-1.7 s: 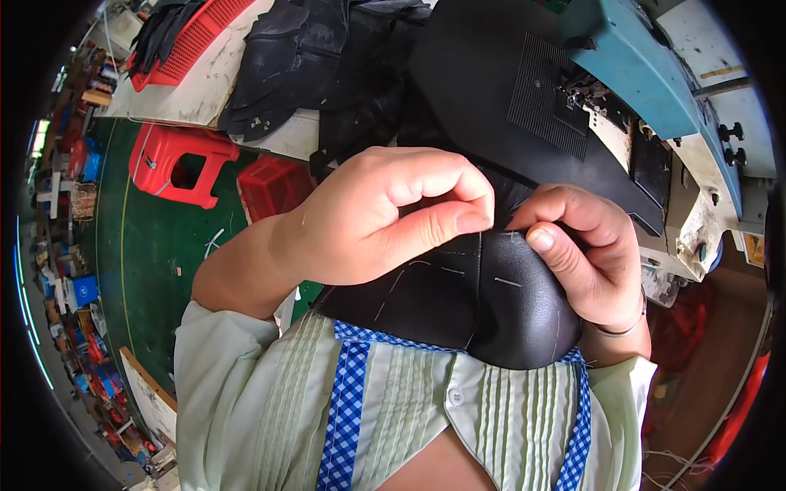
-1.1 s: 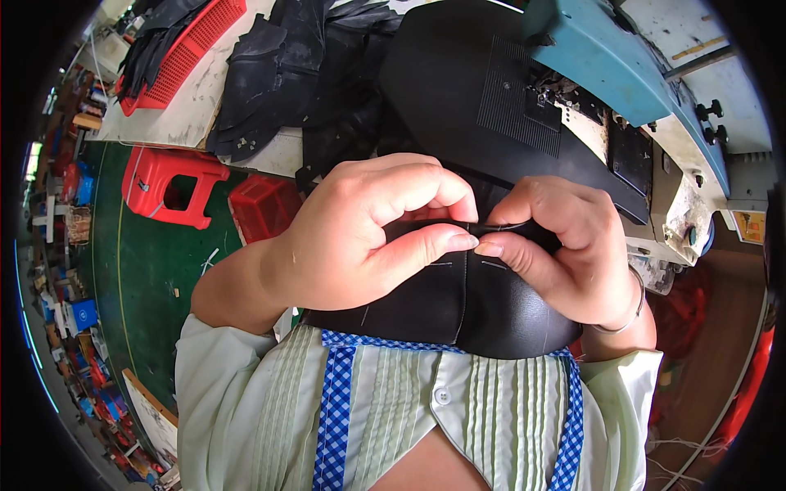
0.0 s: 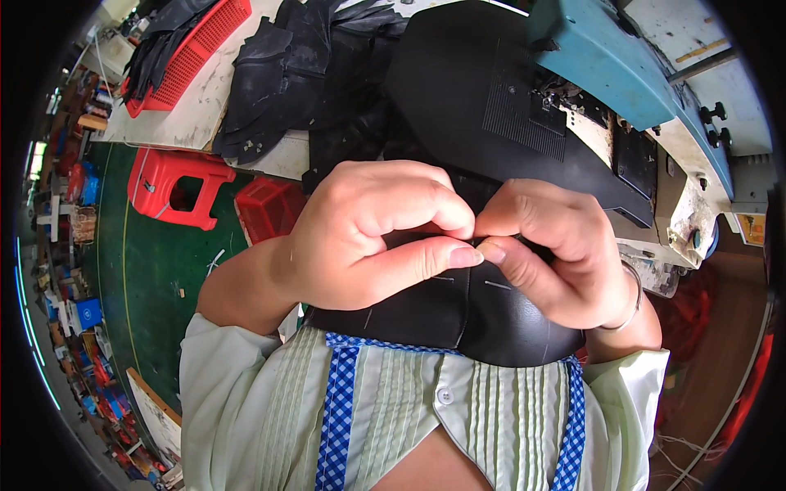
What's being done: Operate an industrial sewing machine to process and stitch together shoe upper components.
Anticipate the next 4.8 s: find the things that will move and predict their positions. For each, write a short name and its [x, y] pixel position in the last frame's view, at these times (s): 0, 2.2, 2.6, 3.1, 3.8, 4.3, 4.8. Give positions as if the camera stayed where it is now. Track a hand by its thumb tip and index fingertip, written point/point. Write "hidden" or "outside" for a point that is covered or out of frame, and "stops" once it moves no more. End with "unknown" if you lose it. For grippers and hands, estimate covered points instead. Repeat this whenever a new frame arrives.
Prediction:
stack of black shoe uppers: hidden [481, 178] [505, 165] [508, 174] [344, 192] [254, 250] [296, 218]
left hand: [459, 262]/[450, 244] [461, 142]/[430, 130] [486, 184]/[469, 142] [470, 202]/[474, 175] [296, 282]/[276, 212] [256, 276]/[235, 262] [296, 250]/[277, 251]
right hand: [477, 256]/[475, 243] [559, 196]/[555, 184] [543, 196]/[550, 166] [537, 213]/[544, 182] [555, 179]/[554, 166] [565, 204]/[579, 191] [579, 218]/[596, 207]

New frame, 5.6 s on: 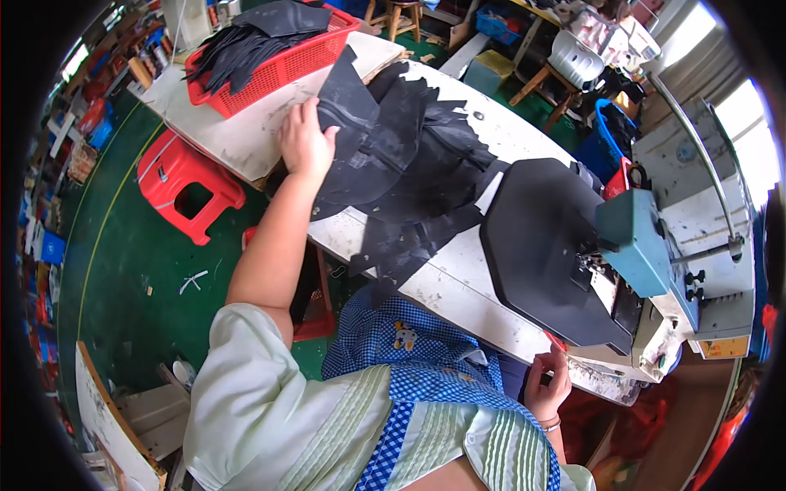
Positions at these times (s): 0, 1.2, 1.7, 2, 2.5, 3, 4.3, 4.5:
black leather shoe upper: [359, 141] [526, 313] [535, 311] [531, 307] [519, 295] [522, 286] [525, 252] [534, 220]
left hand: [333, 129]/[312, 99] [548, 302]/[563, 271] [551, 293]/[565, 266] [553, 287]/[563, 271] [552, 284]/[564, 255] [552, 271]/[563, 245] [533, 288]/[553, 250] [530, 282]/[555, 239]
right hand: [538, 361]/[552, 345] [569, 317]/[575, 281] [569, 322]/[577, 284] [569, 323]/[576, 286] [569, 316]/[574, 282] [571, 314]/[576, 281] stops

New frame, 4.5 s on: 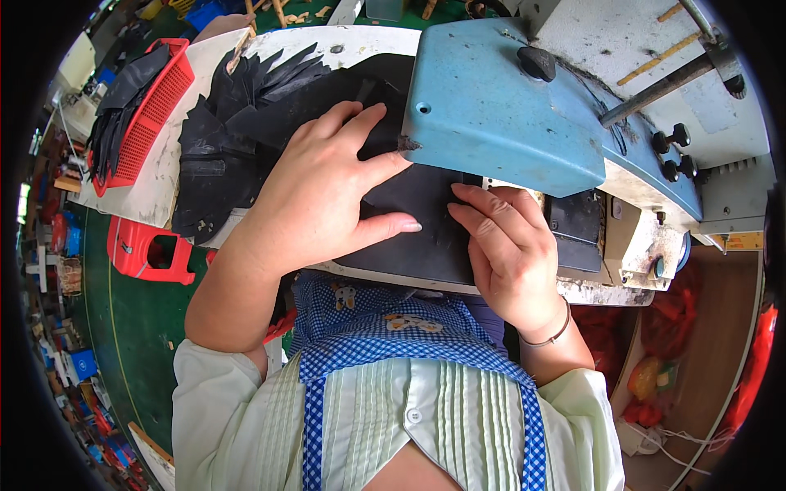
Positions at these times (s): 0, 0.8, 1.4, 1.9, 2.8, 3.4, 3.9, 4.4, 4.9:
black leather shoe upper: [375, 141] [356, 106] [342, 245] [339, 265] [377, 317] [361, 369] [384, 329] [313, 368] [344, 380]
left hand: [396, 219]/[406, 153] [403, 149]/[383, 92] [303, 175]/[301, 152] [271, 199]/[245, 183] [371, 261]/[362, 250] [374, 312]/[373, 308] [360, 336]/[321, 274] [270, 341]/[265, 273] [303, 339]/[310, 321]
right hand: [480, 235]/[459, 206] [478, 226]/[459, 196] [413, 306]/[404, 268] [388, 254]/[402, 229] [403, 296]/[411, 281] [400, 343]/[411, 324] [412, 302]/[414, 286] [341, 366]/[332, 301] [359, 346]/[365, 320]

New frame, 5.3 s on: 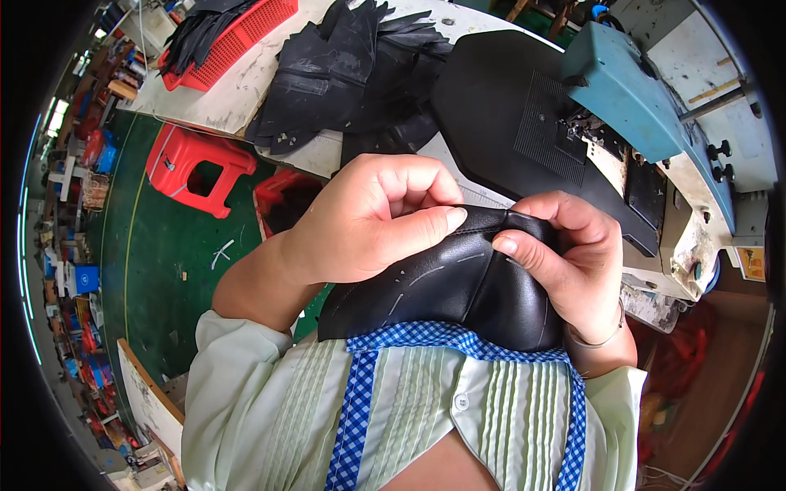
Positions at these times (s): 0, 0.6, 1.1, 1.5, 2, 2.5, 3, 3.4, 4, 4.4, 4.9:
black leather shoe upper: [461, 280] [427, 128] [492, 201] [503, 198] [495, 187] [494, 198] [501, 188] [498, 179] [496, 193] [471, 199] [457, 189]
left hand: [452, 220]/[454, 226] [379, 166]/[398, 144] [488, 153]/[494, 140] [489, 168]/[482, 161] [486, 153]/[489, 143] [488, 151]/[494, 144] [483, 187]/[496, 151] [499, 160]/[505, 143] [486, 150]/[491, 141] [454, 205]/[463, 188] [290, 90]/[277, 87]
right hand: [492, 245]/[503, 225] [480, 289]/[539, 144] [531, 193]/[547, 152] [515, 245]/[509, 192] [518, 230]/[504, 185] [517, 232]/[503, 186] [515, 222]/[517, 181] [515, 223]/[518, 182] [516, 221]/[518, 183] [508, 215]/[512, 157] [499, 207]/[505, 200]

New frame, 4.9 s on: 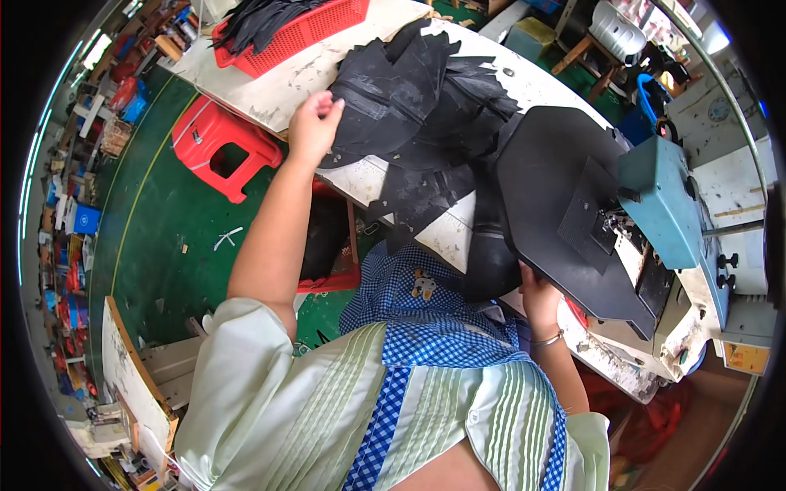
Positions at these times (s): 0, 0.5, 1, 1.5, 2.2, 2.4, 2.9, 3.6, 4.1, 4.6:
black leather shoe upper: [490, 245] [505, 289] stops
black leather shoe upper: [375, 98] [387, 90] [407, 129] [487, 209] [559, 264] [560, 264] [564, 263] [567, 260] [566, 260] [560, 250]
left hand: [344, 101]/[330, 93] [370, 58]/[359, 28] [384, 107]/[374, 95] [430, 215]/[425, 171] [558, 258]/[581, 229] [560, 253]/[583, 227] [560, 257]/[587, 228] [565, 256]/[585, 225] [565, 248]/[585, 220] [571, 237]/[582, 222]
right hand: [519, 265]/[525, 258] [548, 320]/[561, 310] [517, 293]/[521, 261] [534, 276]/[542, 251] [590, 283]/[598, 249] [591, 281]/[599, 247] [597, 274]/[600, 249] [593, 274]/[599, 251] [589, 279]/[598, 245] [584, 288]/[597, 244]

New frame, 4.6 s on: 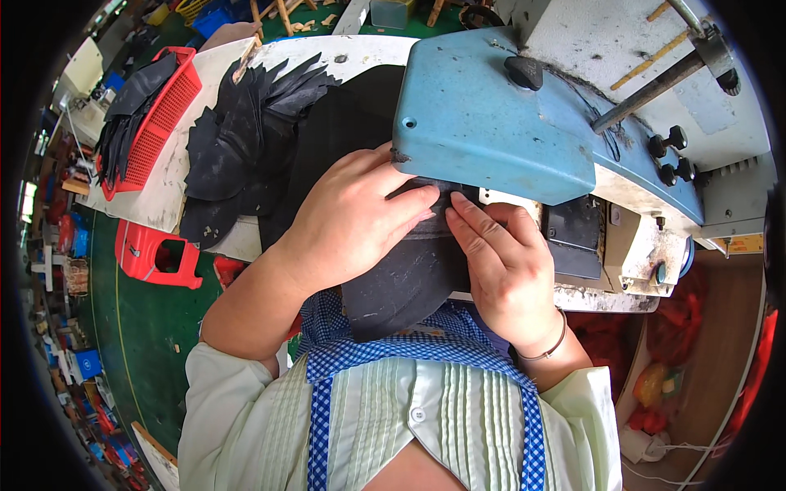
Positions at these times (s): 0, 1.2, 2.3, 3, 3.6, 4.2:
black leather shoe upper: [405, 243] [394, 230] [396, 195] [375, 173] [343, 116] [367, 260]
left hand: [421, 217]/[427, 194] [418, 197]/[420, 165] [403, 199]/[408, 165] [407, 213]/[399, 146] [403, 162]/[392, 97] [337, 248]/[337, 207]
right hand: [469, 264]/[458, 210] [476, 247]/[453, 203] [474, 245]/[453, 212] [475, 246]/[453, 215] [476, 246]/[452, 215] [420, 299]/[402, 271]

